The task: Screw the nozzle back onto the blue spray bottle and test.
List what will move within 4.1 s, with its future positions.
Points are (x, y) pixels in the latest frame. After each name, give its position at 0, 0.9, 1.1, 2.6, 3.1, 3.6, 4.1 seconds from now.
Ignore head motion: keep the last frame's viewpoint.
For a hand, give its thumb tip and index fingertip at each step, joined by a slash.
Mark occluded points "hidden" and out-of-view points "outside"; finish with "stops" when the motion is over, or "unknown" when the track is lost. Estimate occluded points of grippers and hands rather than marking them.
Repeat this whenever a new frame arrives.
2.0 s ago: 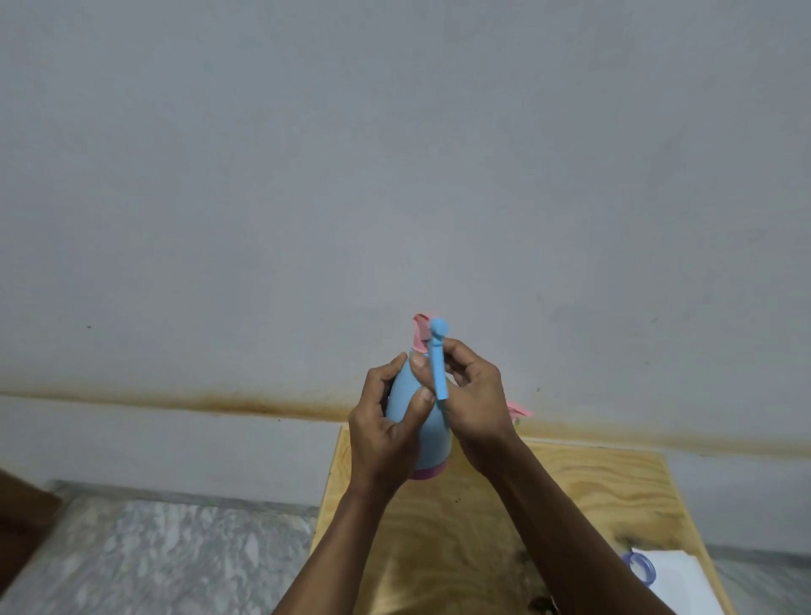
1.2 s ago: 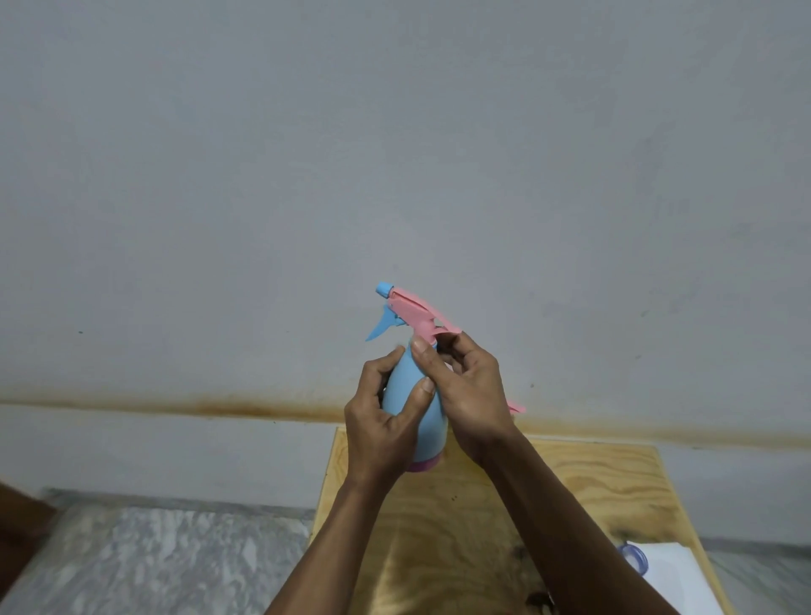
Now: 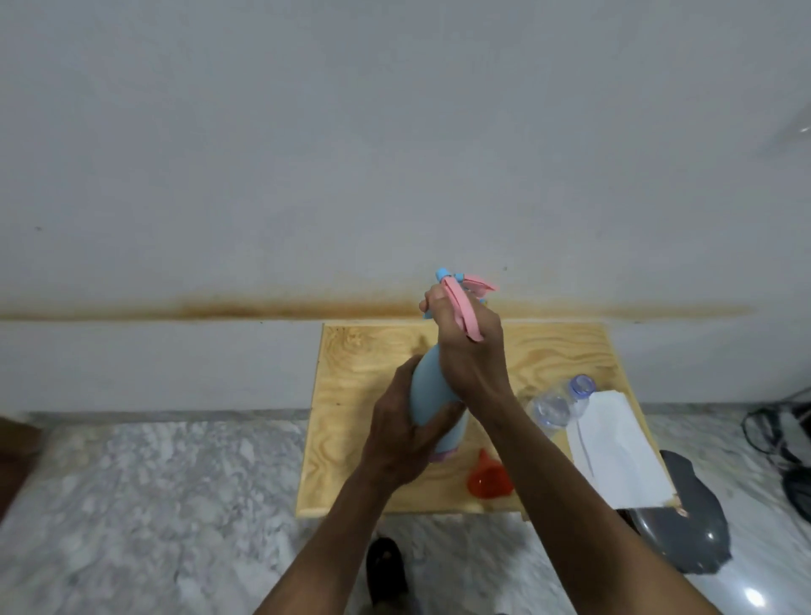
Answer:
blue spray bottle: (436, 396) outside outside outside outside (398, 392) (374, 330)
small pink and blue spray nozzle: (459, 304) outside outside (494, 611) (502, 511) (400, 334) (372, 288)
left hand: (457, 400)/(428, 352) outside outside outside outside/(489, 559) (422, 389)/(384, 363) (389, 324)/(368, 317)
right hand: (439, 291)/(431, 317) (486, 599)/outside outside (478, 593)/outside (484, 495)/(478, 530) (384, 354)/(405, 354) (369, 300)/(376, 290)

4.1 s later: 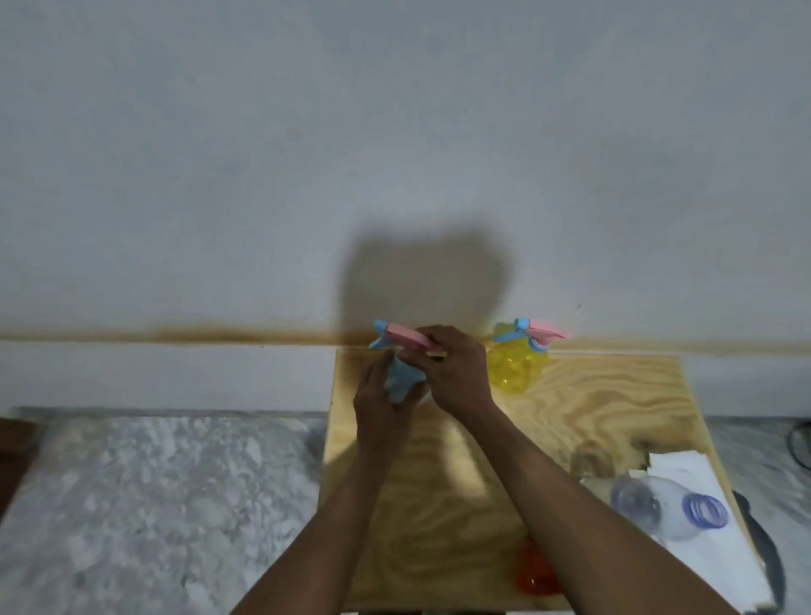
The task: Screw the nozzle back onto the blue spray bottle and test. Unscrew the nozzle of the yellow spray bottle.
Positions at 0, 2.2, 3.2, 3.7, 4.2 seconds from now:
blue spray bottle: (404, 379) (409, 363) stops
yellow spray bottle: (514, 363) (508, 376) outside outside outside
pink and blue spray nozzle with blue collar and tube: (537, 334) (539, 327) (521, 520) (582, 531) (528, 537)
left hand: (426, 381)/(396, 360) (530, 385)/(513, 353) outside/(505, 603) outside/(514, 609) outside/(481, 606)
right hand: (402, 354)/(411, 337) (538, 343)/(544, 340) (526, 558)/(526, 550) (552, 592)/(542, 567) (525, 588)/(526, 556)

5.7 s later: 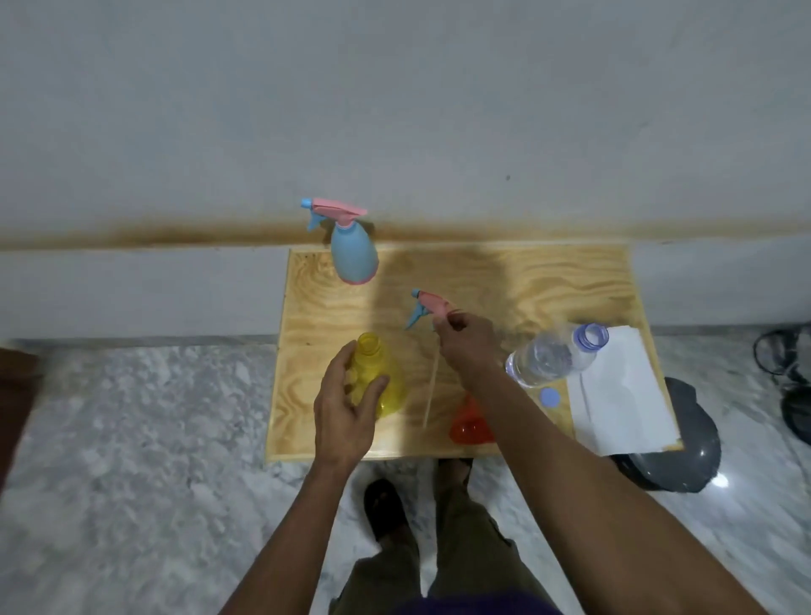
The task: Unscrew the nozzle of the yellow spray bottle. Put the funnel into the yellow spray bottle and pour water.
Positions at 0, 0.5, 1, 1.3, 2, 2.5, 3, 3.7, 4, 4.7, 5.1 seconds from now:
yellow spray bottle: (375, 377) (390, 375) (390, 384) (389, 384) (392, 384) (394, 389) (390, 395) (403, 397) stops
pink and blue spray nozzle with blue collar and tube: (432, 306) (419, 322) (426, 333) stops
red funnel: (470, 426) (470, 426) (470, 426) (469, 423) (479, 382) (405, 344) (399, 360) (391, 367) (395, 376) (381, 370) (393, 370)
clear plastic water bottle: (553, 356) (553, 356) (553, 356) (553, 356) (553, 356) (553, 356) (553, 356) (553, 356) (557, 358) (543, 342) (479, 335)
left hand: (381, 376)/(356, 341) (399, 379)/(375, 344) (401, 397)/(377, 360) (406, 396)/(378, 362) (403, 393)/(376, 361) (404, 397)/(376, 363) (404, 399)/(382, 373) (331, 390)/(327, 362) (445, 392)/(361, 340) (421, 386)/(344, 345) (431, 398)/(360, 343)
right hand: (436, 311)/(433, 330) (432, 333)/(432, 348) (447, 336)/(451, 330) (480, 419)/(479, 412) (516, 381)/(512, 385) (440, 343)/(433, 364) (432, 356)/(430, 376) (523, 371)/(542, 382) (531, 365)/(600, 341) (514, 350)/(567, 304) (453, 374)/(464, 289)

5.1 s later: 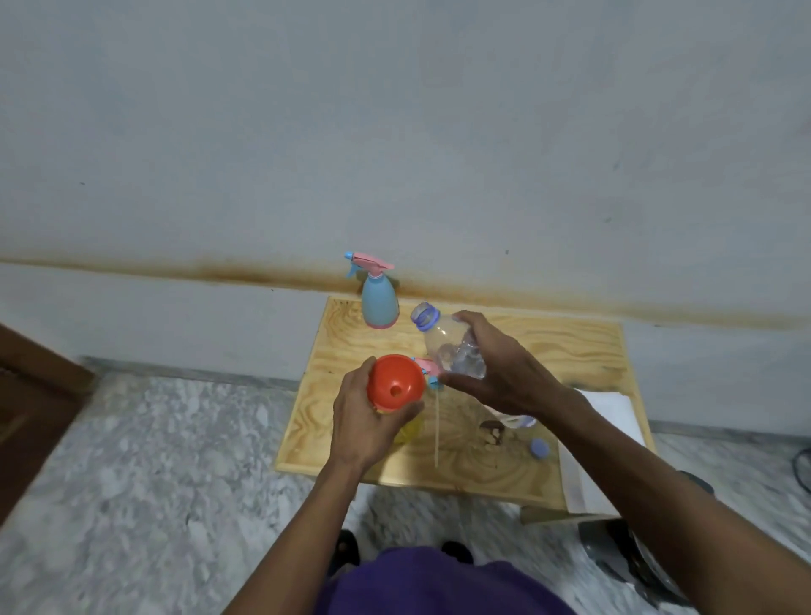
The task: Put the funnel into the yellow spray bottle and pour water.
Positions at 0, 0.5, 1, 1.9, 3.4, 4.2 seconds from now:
clear plastic water bottle: (466, 359) (472, 378) (472, 383) (472, 382) (470, 388) (527, 394)
right hand: (440, 381)/(455, 318) (464, 398)/(451, 340) (466, 402)/(448, 342) (462, 409)/(446, 341) (446, 413)/(447, 343) (502, 395)/(544, 364)

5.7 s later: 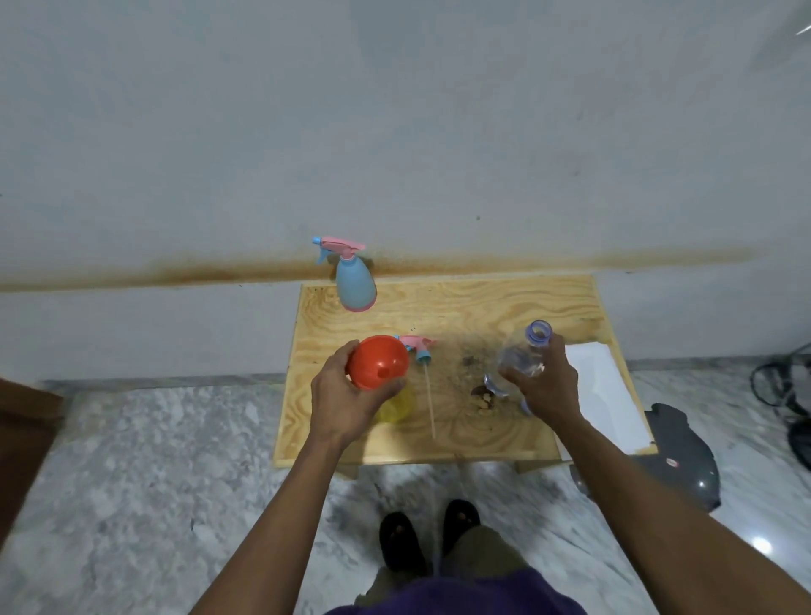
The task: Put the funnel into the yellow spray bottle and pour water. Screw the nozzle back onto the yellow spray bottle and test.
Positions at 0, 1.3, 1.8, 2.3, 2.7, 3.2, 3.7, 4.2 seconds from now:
yellow spray bottle: (394, 404) (394, 404) (394, 404) (394, 404) (390, 390) (388, 384) (322, 346) (309, 326)
pink and blue spray nozzle with blue collar and tube: (416, 345) (416, 345) (416, 345) (416, 345) (413, 343) (406, 347) (397, 189) outside
red funnel: (378, 363) (462, 370) (465, 371) (475, 370) stops
left hand: (405, 382)/(359, 341) (489, 365)/(473, 366) (483, 379)/(453, 356) (403, 427)/(378, 422) (411, 400)/(378, 369) (404, 385)/(375, 355) (334, 341)/(298, 314) (307, 334)/(246, 281)
right hand: (501, 372)/(533, 340) (511, 374)/(531, 343) (509, 376)/(532, 345) (467, 389)/(469, 388) (426, 344)/(437, 341) (417, 344)/(429, 336) (380, 200)/(395, 222) (356, 24)/(387, 59)

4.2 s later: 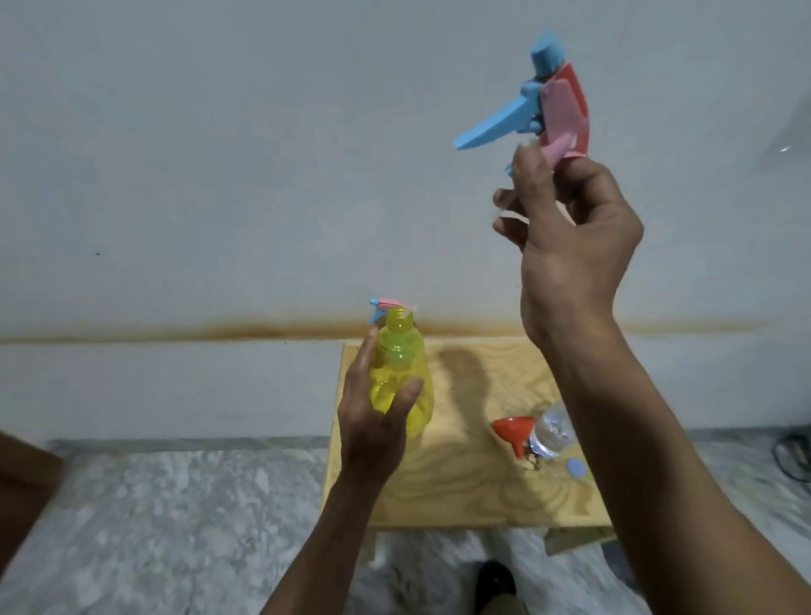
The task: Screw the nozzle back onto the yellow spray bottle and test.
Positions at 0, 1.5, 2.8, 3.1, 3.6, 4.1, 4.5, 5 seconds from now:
yellow spray bottle: (402, 374) (431, 397) (434, 389) (435, 391) (437, 394) (446, 412) (466, 452) (497, 542)
pink and blue spray nozzle with blue collar and tube: (555, 112) (433, 277) (455, 260) (455, 269) (432, 265) (448, 278) (488, 318) (515, 404)
left hand: (416, 379)/(371, 330) (450, 389)/(414, 330) (447, 371)/(413, 315) (450, 373)/(418, 319) (449, 376)/(420, 322) (465, 392)/(431, 336) (484, 440)/(459, 382) (515, 533)/(483, 469)
right hand: (526, 151)/(528, 170) (440, 314)/(436, 307) (444, 310)/(440, 292) (449, 307)/(438, 302) (450, 306)/(437, 301) (459, 306)/(445, 310) (479, 320)/(469, 348) (506, 413)/(500, 435)

